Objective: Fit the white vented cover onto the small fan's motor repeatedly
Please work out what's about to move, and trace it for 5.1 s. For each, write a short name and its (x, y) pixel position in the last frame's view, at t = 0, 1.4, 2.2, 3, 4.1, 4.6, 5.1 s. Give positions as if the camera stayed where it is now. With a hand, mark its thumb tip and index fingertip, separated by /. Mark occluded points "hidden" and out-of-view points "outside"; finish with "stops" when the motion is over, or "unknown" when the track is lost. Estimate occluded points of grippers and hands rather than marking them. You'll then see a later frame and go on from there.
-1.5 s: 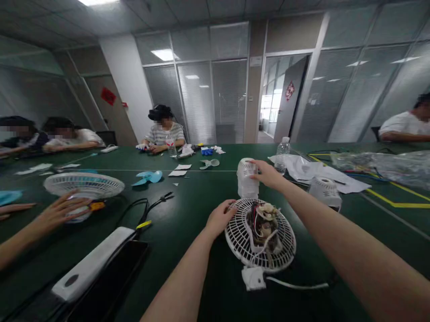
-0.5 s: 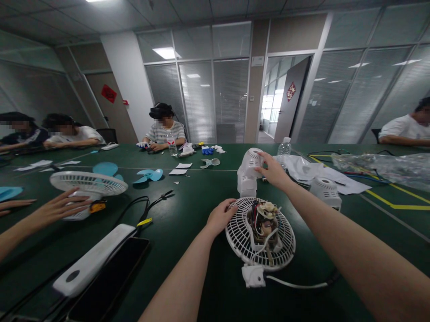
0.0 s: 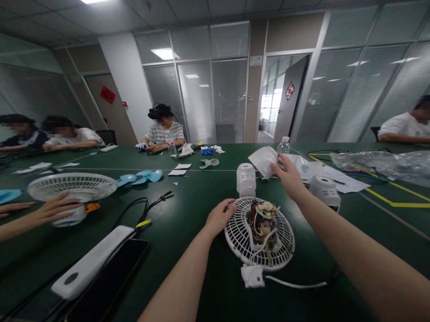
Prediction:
white vented motor cover: (263, 161) (262, 209) (262, 208) (262, 211) stops
left hand: (235, 205)/(236, 201) (263, 233)/(242, 189) (261, 233)/(241, 187) (264, 240)/(243, 189) (262, 241)/(247, 190) (262, 243)/(248, 191) (263, 244)/(249, 191)
right hand: (271, 164)/(275, 152) (281, 218)/(274, 206) (279, 217)/(272, 192) (273, 232)/(272, 192) (272, 237)/(274, 194) (269, 238)/(276, 195) (269, 241)/(275, 196)

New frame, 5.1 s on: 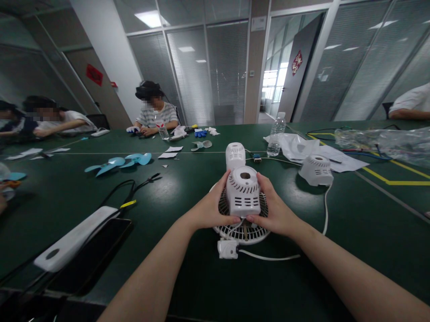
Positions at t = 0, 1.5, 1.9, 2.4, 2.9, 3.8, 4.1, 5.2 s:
white vented motor cover: (243, 191) (243, 185) (243, 185) (245, 183) (245, 184) (247, 184) (249, 183) (247, 187)
left hand: (239, 222)/(229, 168) (240, 219)/(223, 167) (240, 218)/(223, 167) (241, 220)/(224, 168) (241, 220)/(226, 169) (242, 220)/(227, 169) (242, 220)/(227, 169) (242, 212)/(234, 173)
right hand: (246, 218)/(255, 172) (247, 208)/(257, 170) (246, 207)/(257, 168) (247, 205)/(263, 166) (249, 205)/(262, 164) (251, 203)/(263, 164) (252, 204)/(264, 166) (252, 211)/(258, 172)

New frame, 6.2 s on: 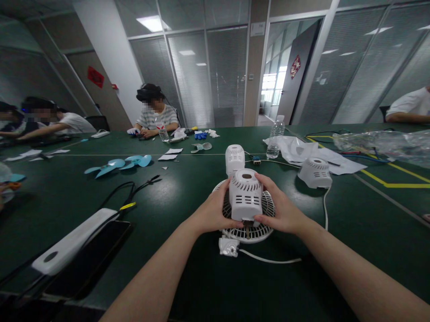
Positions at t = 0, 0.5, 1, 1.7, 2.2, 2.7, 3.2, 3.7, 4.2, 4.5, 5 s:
left hand: (242, 227)/(233, 176) (242, 222)/(234, 175) (244, 223)/(236, 176) (243, 220)/(236, 177) (244, 222)/(235, 178) (241, 219)/(233, 180) (242, 218)/(234, 179) (244, 219)/(236, 178) unknown

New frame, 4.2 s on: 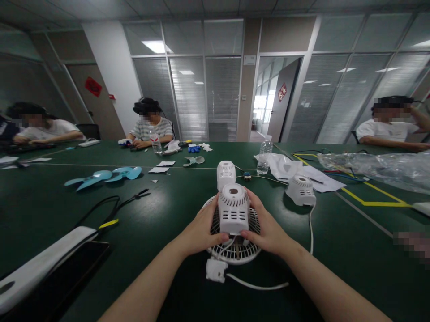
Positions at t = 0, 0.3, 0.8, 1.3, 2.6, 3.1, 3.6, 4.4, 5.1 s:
right hand: (240, 232)/(246, 190) (240, 236)/(247, 190) (244, 238)/(243, 193) (242, 240)/(244, 194) (241, 240)/(243, 198) (240, 239)/(243, 194) (241, 235)/(244, 192) (242, 239)/(248, 187) (246, 241)/(247, 187)

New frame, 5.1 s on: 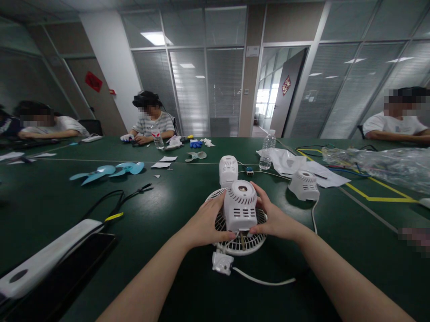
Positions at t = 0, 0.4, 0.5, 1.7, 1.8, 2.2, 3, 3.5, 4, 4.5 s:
right hand: (250, 234)/(250, 181) (250, 235)/(251, 181) (250, 236)/(251, 182) (250, 236)/(246, 186) stops

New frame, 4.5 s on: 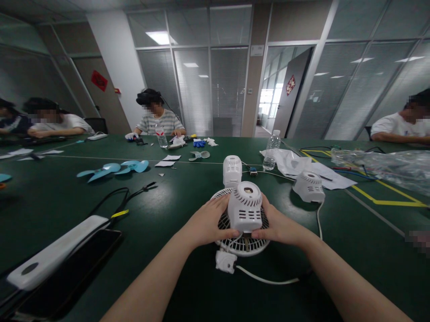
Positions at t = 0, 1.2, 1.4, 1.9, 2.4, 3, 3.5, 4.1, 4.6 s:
left hand: (238, 235)/(237, 197) (240, 234)/(236, 193) (240, 235)/(236, 194) (239, 235)/(236, 195) (236, 238)/(231, 192) (237, 226)/(232, 191) (237, 229)/(233, 192) stops
right hand: (250, 235)/(251, 186) (245, 230)/(255, 181) (246, 231)/(254, 181) (247, 235)/(255, 181) (259, 232)/(258, 181) (250, 230)/(256, 181) (252, 234)/(254, 182) stops

